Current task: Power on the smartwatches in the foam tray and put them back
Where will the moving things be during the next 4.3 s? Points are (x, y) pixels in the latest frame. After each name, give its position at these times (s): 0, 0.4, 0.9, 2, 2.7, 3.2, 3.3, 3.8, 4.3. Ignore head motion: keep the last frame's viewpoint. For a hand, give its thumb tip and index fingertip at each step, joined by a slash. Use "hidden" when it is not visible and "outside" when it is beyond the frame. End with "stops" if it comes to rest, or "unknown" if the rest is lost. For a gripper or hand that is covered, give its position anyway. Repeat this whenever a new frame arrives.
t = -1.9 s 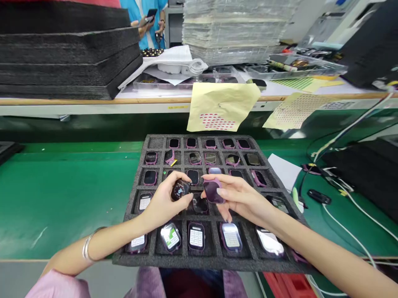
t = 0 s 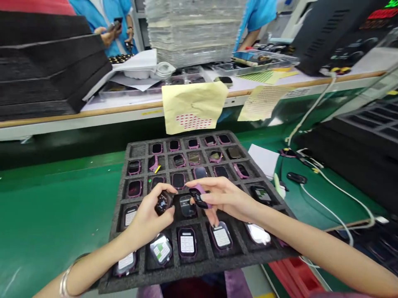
black smartwatch: (164, 202) (162, 200) (162, 201) (172, 201) (169, 201) (164, 197) (162, 197) (154, 195) (156, 197)
purple smartwatch: (188, 207) (188, 207) (188, 207) (188, 207) (188, 207) (184, 204) (185, 205) (185, 188) (182, 194)
left hand: (171, 206)/(174, 192) (170, 205)/(173, 191) (172, 207)/(173, 190) (175, 205)/(179, 189) (175, 198)/(177, 188) (174, 209)/(169, 181) (172, 208)/(167, 178) (165, 197)/(160, 177) (168, 198)/(165, 180)
right hand: (202, 197)/(185, 185) (204, 199)/(186, 184) (204, 198)/(187, 185) (193, 194)/(188, 185) (201, 207)/(189, 179) (187, 210)/(179, 200) (182, 213)/(178, 199) (175, 192)/(174, 193) (181, 191)/(169, 178)

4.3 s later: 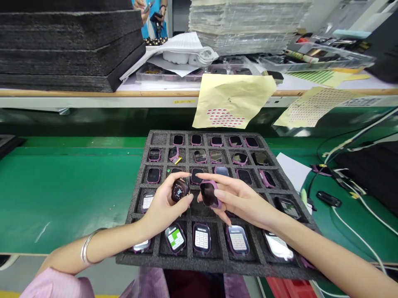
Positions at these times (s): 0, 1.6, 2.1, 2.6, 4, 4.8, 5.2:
black smartwatch: (180, 190) (182, 185) (174, 182) (183, 187) (180, 197) (177, 196) (175, 196)
purple smartwatch: (210, 194) hidden hidden (205, 194) (205, 200) stops
left hand: (192, 194)/(190, 175) (194, 198)/(190, 174) (189, 194)/(187, 173) (191, 201)/(189, 172) (189, 203)/(190, 190) (187, 202)/(190, 187) (185, 200)/(188, 185)

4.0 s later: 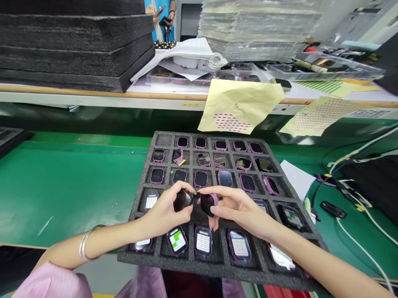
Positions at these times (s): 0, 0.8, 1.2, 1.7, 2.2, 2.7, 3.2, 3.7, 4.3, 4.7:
purple smartwatch: (209, 204) (210, 204) (212, 203) (214, 204) (214, 202) (217, 203) (211, 197) (212, 200) (214, 200) (216, 200)
left hand: (193, 205)/(193, 193) (190, 204)/(194, 189) (189, 202)/(192, 188) (189, 202)/(194, 184) (190, 202)/(193, 186) (190, 203)/(193, 186) (190, 200)/(194, 179) (190, 202)/(196, 183) (192, 195)/(196, 182) (194, 192)/(195, 184)
right hand: (211, 207)/(196, 189) (211, 206)/(197, 188) (213, 206)/(198, 188) (214, 206)/(201, 188) (216, 205)/(202, 187) (219, 207)/(205, 188) (212, 203)/(202, 183) (212, 203)/(202, 182) (219, 187)/(204, 182) (220, 183)/(204, 180)

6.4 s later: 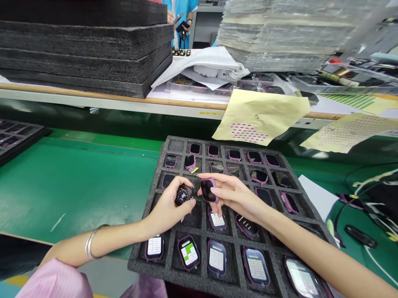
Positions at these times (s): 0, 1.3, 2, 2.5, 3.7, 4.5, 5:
black smartwatch: (183, 195) (184, 200) (183, 198) (187, 194) (191, 194) (192, 209) (191, 214)
purple smartwatch: (209, 190) (210, 198) (214, 196) (208, 195) (215, 190) (213, 184) (216, 188)
left hand: (195, 198)/(191, 187) (190, 207)/(192, 195) (190, 206)/(190, 193) (196, 208)/(195, 188) (196, 196)/(198, 186) (199, 223)/(204, 202) (177, 180)/(171, 178)
right hand: (210, 189)/(198, 175) (214, 198)/(198, 183) (218, 197)/(202, 182) (213, 195)/(198, 180) (216, 182)/(205, 175) (216, 178)/(206, 169) (217, 187)/(207, 169)

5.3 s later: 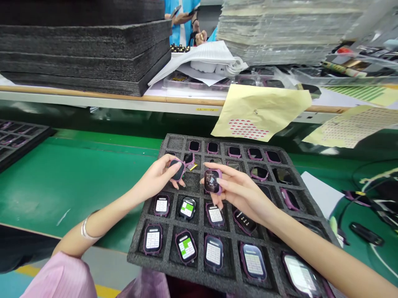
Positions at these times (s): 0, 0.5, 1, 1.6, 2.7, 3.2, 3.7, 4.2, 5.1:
purple smartwatch: (212, 180) (212, 182) (212, 186) (214, 188) (216, 188) (215, 190) (216, 184) stops
purple smartwatch: (177, 170) (182, 178) (186, 185) (185, 183) (184, 183) (182, 182) (186, 178) (189, 182) (186, 182)
left hand: (183, 164)/(183, 165) (193, 184)/(194, 168) (193, 191)/(198, 170) (192, 190)/(198, 173) (190, 189)/(196, 174) (191, 190)/(194, 171) (186, 184)/(195, 165) (189, 191)/(199, 170) (198, 177)/(198, 170)
right hand: (217, 181)/(205, 164) (218, 182)/(205, 164) (214, 187)/(203, 171) (215, 190)/(202, 174) (217, 189)/(204, 174) (217, 189)/(203, 174) (216, 189)/(207, 170) (216, 188)/(206, 171) (217, 177)/(207, 172)

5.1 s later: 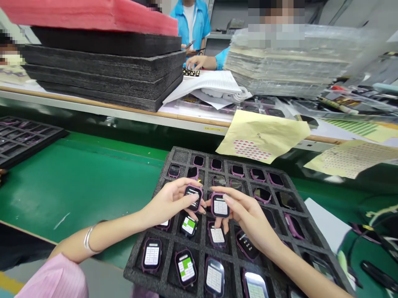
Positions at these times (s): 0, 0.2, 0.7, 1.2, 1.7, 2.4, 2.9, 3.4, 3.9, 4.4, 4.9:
purple smartwatch: (220, 204) (221, 205) (202, 194) (194, 201) stops
purple smartwatch: (193, 197) (193, 198) (185, 185) (183, 187) stops
left hand: (204, 193)/(203, 186) (203, 191)/(204, 186) (198, 192)/(195, 176) (193, 187)/(189, 179) (195, 191)/(191, 182) (194, 192)/(191, 182) (194, 192)/(191, 183) (194, 193)/(191, 183) (193, 193)/(191, 183) (193, 193)/(190, 183) (195, 196)/(192, 183)
right hand: (221, 195)/(211, 189) (221, 194)/(210, 187) (197, 207)/(195, 185) (239, 227)/(238, 215) (256, 240)/(251, 213) (252, 241)/(250, 214) (271, 285)/(264, 243) outside/(258, 246) (262, 288)/(268, 243) (269, 288)/(276, 246) (250, 244)/(246, 219)

